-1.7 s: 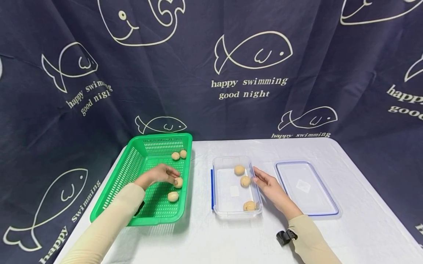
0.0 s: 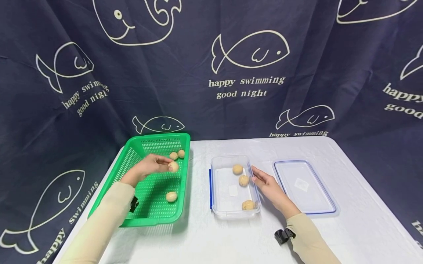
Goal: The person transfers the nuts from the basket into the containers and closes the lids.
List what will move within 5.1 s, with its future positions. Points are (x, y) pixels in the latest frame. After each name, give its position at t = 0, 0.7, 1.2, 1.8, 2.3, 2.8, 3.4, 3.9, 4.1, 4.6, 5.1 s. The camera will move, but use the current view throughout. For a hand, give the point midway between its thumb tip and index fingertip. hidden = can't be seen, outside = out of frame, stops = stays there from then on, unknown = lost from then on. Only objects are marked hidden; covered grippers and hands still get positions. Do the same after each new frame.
tan walnut: (173, 167) (189, 156) (203, 159) (224, 161) (240, 173) (244, 181) (244, 188) (240, 196) stops
left hand: (176, 167) (191, 155) (205, 158) (226, 161) (242, 172) (247, 183) (248, 189) (248, 190) (247, 189) (248, 184) (248, 171)

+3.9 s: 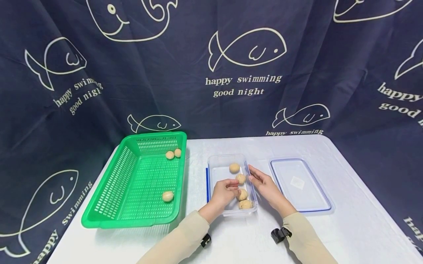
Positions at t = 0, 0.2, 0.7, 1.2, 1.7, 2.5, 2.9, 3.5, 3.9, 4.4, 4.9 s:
tan walnut: (168, 196) (168, 196) (168, 196) (168, 196) (168, 196) (168, 196) (168, 196) (168, 196) (168, 197) (168, 187) (167, 171)
left hand: (245, 188) (244, 188) (245, 183) (246, 170) (208, 150) (171, 173) (171, 187) (170, 194) (172, 196) (171, 186) (171, 171)

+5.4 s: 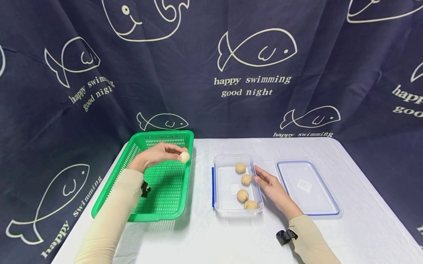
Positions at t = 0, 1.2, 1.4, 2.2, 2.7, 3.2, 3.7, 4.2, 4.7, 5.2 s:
tan walnut: (184, 157) (217, 137) (223, 135) (241, 157) (247, 174) (249, 184) (247, 191) stops
left hand: (187, 157) (219, 137) (225, 135) (244, 157) (250, 175) (252, 183) (251, 169) (252, 138) (224, 120) (194, 120)

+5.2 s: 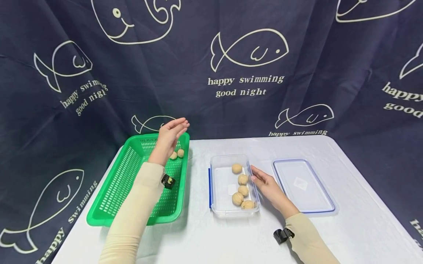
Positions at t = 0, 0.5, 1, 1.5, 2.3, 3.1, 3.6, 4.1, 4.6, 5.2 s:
tan walnut: (173, 155) (173, 155) (173, 155) (174, 154) (174, 156) (174, 156) (172, 155) (170, 148) (172, 141) (190, 132)
left hand: (189, 121) (177, 131) (173, 142) (173, 151) (176, 156) (176, 157) (174, 156) (173, 147) (174, 141) (192, 132)

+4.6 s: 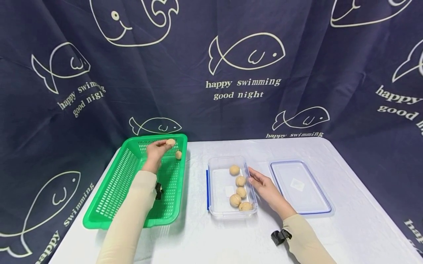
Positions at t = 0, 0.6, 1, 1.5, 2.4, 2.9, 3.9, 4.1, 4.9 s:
tan walnut: (171, 142) (188, 134) (200, 126) (221, 133) (232, 169) (231, 175) (230, 180) stops
left hand: (172, 143) (190, 134) (204, 126) (225, 134) (236, 171) (234, 177) (230, 154) (227, 146) (187, 127)

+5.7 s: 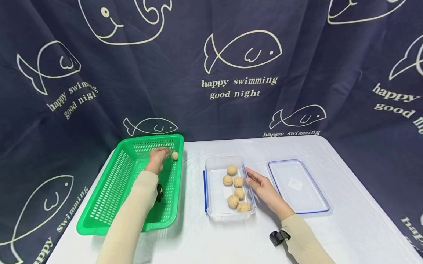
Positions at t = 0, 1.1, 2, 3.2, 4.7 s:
tan walnut: (175, 155) (174, 158) (174, 158) (173, 139) (222, 147)
left hand: (173, 150) (177, 159) (178, 158) (176, 138) (224, 148)

